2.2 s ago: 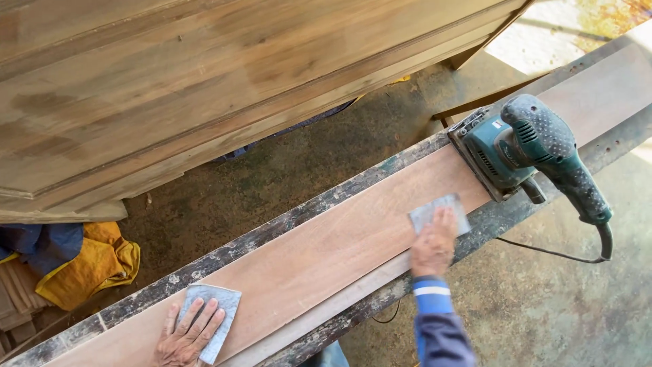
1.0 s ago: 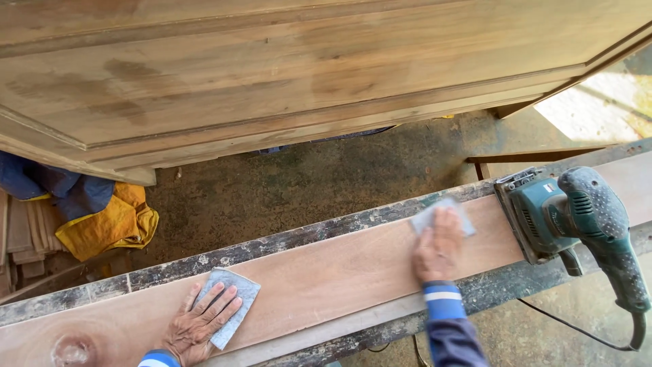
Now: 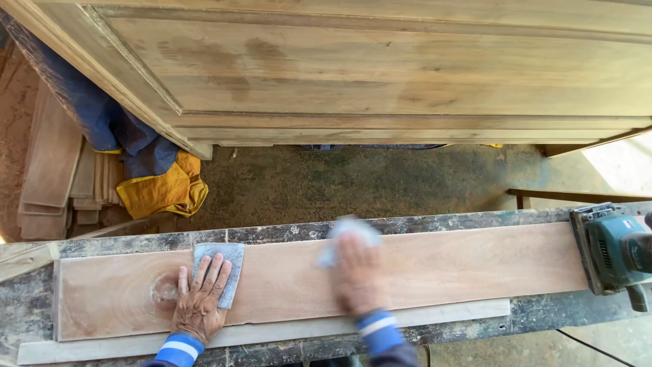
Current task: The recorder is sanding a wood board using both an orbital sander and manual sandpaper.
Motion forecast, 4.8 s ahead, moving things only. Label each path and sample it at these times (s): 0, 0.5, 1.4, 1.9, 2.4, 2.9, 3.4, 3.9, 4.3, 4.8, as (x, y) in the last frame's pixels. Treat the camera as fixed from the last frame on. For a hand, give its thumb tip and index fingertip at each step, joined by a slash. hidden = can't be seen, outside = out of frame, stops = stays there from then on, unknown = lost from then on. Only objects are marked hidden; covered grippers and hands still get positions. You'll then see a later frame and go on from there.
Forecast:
folded blue-gray sandpaper: (218, 271) (218, 267) (211, 257) (227, 263) (513, 247) (499, 249) (361, 270) (349, 269) (447, 268) (411, 287)
folded gray sandpaper: (349, 243) (276, 269) (458, 291) (446, 276) (540, 279) (544, 277) (452, 267) (472, 257) (539, 282) (516, 280)
left hand: (230, 295)/(229, 262) (224, 293)/(229, 255) (223, 286)/(224, 252) (230, 271)/(240, 263) (496, 264)/(525, 248) (485, 259)/(514, 245) (359, 286)/(367, 273) (343, 290)/(354, 277) (430, 274)/(461, 263) (393, 296)/(422, 281)
right hand: (332, 265)/(338, 237) (261, 291)/(261, 262) (440, 291)/(457, 277) (433, 283)/(443, 266) (514, 279)/(533, 267) (526, 278)/(544, 267) (440, 278)/(462, 261) (451, 265)/(471, 248) (522, 282)/(535, 268) (492, 279)/(517, 266)

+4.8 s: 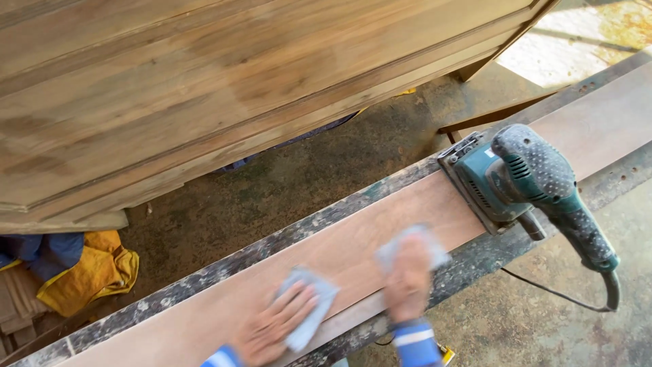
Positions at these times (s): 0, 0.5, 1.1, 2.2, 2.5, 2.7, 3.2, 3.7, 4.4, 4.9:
teal orbital sander: (522, 180) (522, 180) (522, 180) (492, 208) (469, 218) (451, 217) (407, 237) (322, 271) outside outside
folded blue-gray sandpaper: (305, 307) (203, 359) outside (232, 356) (247, 281) (305, 201) (368, 174) (295, 203) (13, 313) outside
folded gray sandpaper: (412, 251) (411, 252) outside (236, 354) (253, 280) (309, 201) (373, 175) (299, 203) (17, 312) outside
left hand: (289, 326)/(313, 297) outside/(213, 351) outside outside/(224, 344) (244, 305)/(243, 275) (304, 227)/(298, 189) (365, 201)/(362, 159) (299, 234)/(285, 192) (27, 338)/outside outside
right hand: (390, 258)/(406, 235) (390, 254)/(398, 240) outside (526, 241)/(532, 221) (507, 247)/(511, 220) (492, 246)/(496, 220) (445, 251)/(444, 220) (357, 282)/(353, 249) outside/(140, 342) outside

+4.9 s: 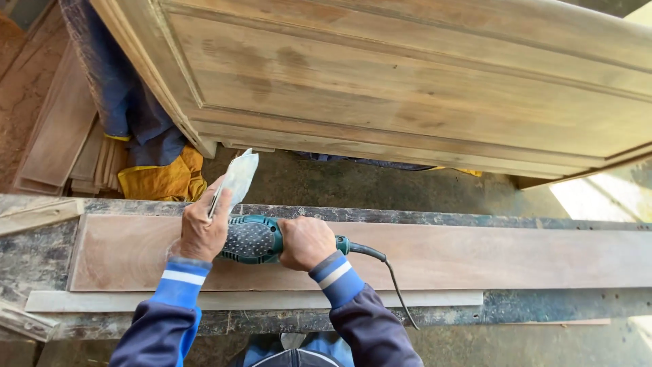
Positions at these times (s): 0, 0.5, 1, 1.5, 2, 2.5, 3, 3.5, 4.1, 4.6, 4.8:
teal orbital sander: (252, 240) (345, 242) (489, 248) (540, 278) (471, 283) (332, 262) (235, 272) (365, 279) (520, 290) (532, 299) (512, 297)
folded blue-gray sandpaper: (235, 181) (333, 187) (499, 200) (555, 240) (487, 242) (330, 209) (213, 206) (353, 225) (541, 269) (544, 267) (521, 263)
folded gray sandpaper: (238, 182) (336, 188) (505, 201) (570, 240) (493, 244) (333, 209) (216, 207) (355, 226) (545, 271) (547, 268) (524, 264)
left hand: (227, 192)/(226, 175) (328, 201)/(326, 182) (478, 215)/(484, 193) (535, 259)/(546, 230) (467, 262)/(475, 231) (321, 224)/(315, 206) (204, 225)/(204, 211) (340, 241)/(341, 221) (526, 277)/(537, 263) (535, 277)/(538, 265) (514, 271)/(515, 263)
right hand: (286, 249)/(287, 239) (367, 253)/(364, 237) (496, 265)/(496, 246) (545, 296)/(543, 273) (486, 295)/(487, 282) (355, 273)/(352, 252) (271, 276)/(270, 267) (384, 287)/(382, 269) (525, 303)/(528, 292) (539, 313)/(536, 293) (528, 312)/(517, 287)

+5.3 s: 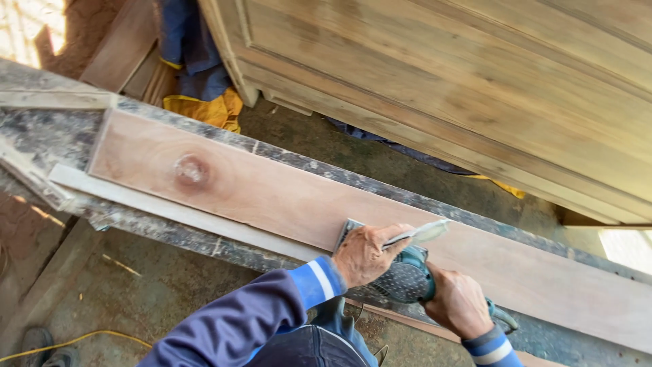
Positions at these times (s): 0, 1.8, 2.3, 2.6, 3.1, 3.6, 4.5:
teal orbital sander: (401, 277) (412, 270) (427, 275) (381, 264) (290, 258) (150, 176) (273, 221)
folded blue-gray sandpaper: (418, 233) (479, 287) (495, 296) (446, 279) (285, 214) (143, 123) (273, 173)
folded gray sandpaper: (421, 234) (489, 293) (507, 304) (457, 285) (291, 215) (146, 123) (278, 172)
left hand: (408, 243)/(414, 237) (458, 293)/(467, 276) (473, 302)/(483, 283) (421, 289)/(434, 269) (273, 227)/(268, 207) (135, 139)/(126, 115) (259, 188)/(255, 164)

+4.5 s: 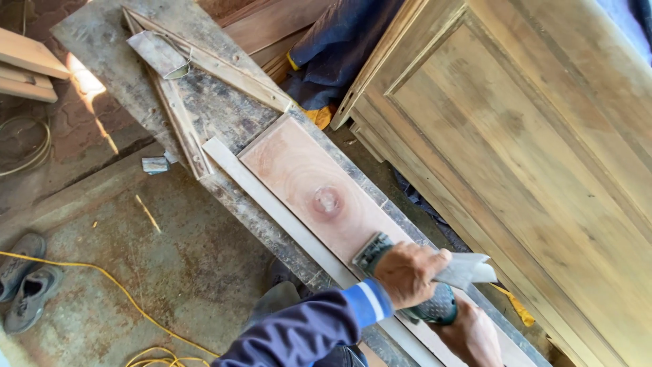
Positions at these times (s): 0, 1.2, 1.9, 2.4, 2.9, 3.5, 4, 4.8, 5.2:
teal orbital sander: (426, 300) (294, 128) (416, 243) (483, 324) (453, 291) (328, 185) (288, 155) (299, 155) (274, 174)
folded blue-gray sandpaper: (461, 270) (314, 83) (453, 209) (530, 319) (488, 269) (353, 150) (307, 116) (318, 116) (285, 136)
folded gray sandpaper: (469, 272) (316, 85) (459, 211) (540, 325) (496, 273) (356, 151) (310, 117) (321, 117) (289, 136)
left hand: (436, 272)/(444, 252) (296, 93)/(301, 73) (429, 219)/(434, 193) (509, 305)/(511, 300) (460, 267)/(467, 255) (335, 154)/(339, 139) (290, 123)/(291, 108) (300, 123)/(300, 108) (268, 140)/(272, 122)
right hand: (423, 315)/(437, 297) (301, 155)/(316, 142) (414, 269)/(430, 260) (482, 353)/(499, 335) (454, 314)/(470, 305) (331, 207)/(347, 180) (294, 179)/(311, 164) (304, 178)/(317, 161) (289, 194)/(298, 176)

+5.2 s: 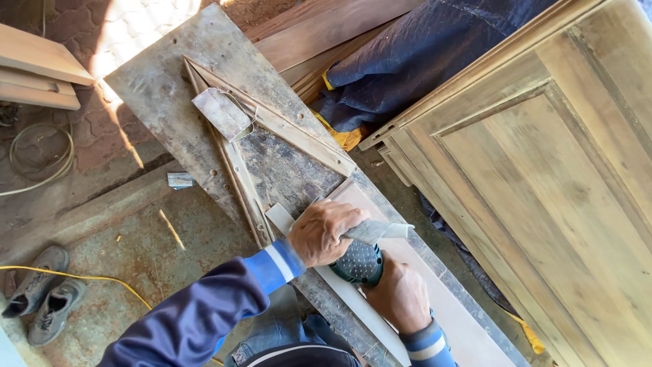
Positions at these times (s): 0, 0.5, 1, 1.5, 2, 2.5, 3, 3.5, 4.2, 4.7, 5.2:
teal orbital sander: (357, 262) (374, 248) (375, 240) (407, 226) (415, 253) (490, 353) outside (472, 324) (374, 234) (335, 258) (401, 230)
folded blue-gray sandpaper: (377, 230) (398, 218) (403, 209) (442, 197) (449, 221) (543, 340) outside (513, 304) (401, 201) (357, 224) (437, 196)
folded gray sandpaper: (381, 231) (401, 219) (407, 211) (445, 199) (452, 224) (547, 342) outside (517, 305) (405, 203) (361, 226) (441, 198)
left hand: (355, 229)/(364, 215) (373, 216)/(387, 203) (381, 202)/(393, 192) (422, 198)/(431, 183) (428, 218)/(439, 207) (514, 331)/(516, 324) outside (488, 300)/(492, 292) (380, 200)/(388, 186) (332, 227)/(344, 211) (414, 195)/(424, 180)
right hand: (365, 279)/(374, 258) (380, 269)/(391, 252) (380, 261)/(392, 247) (406, 251)/(420, 237) (413, 277)/(427, 261) outside/(497, 361) outside (468, 346)/(481, 330) (380, 259)/(393, 241) (344, 283)/(358, 260) (398, 255)/(414, 242)

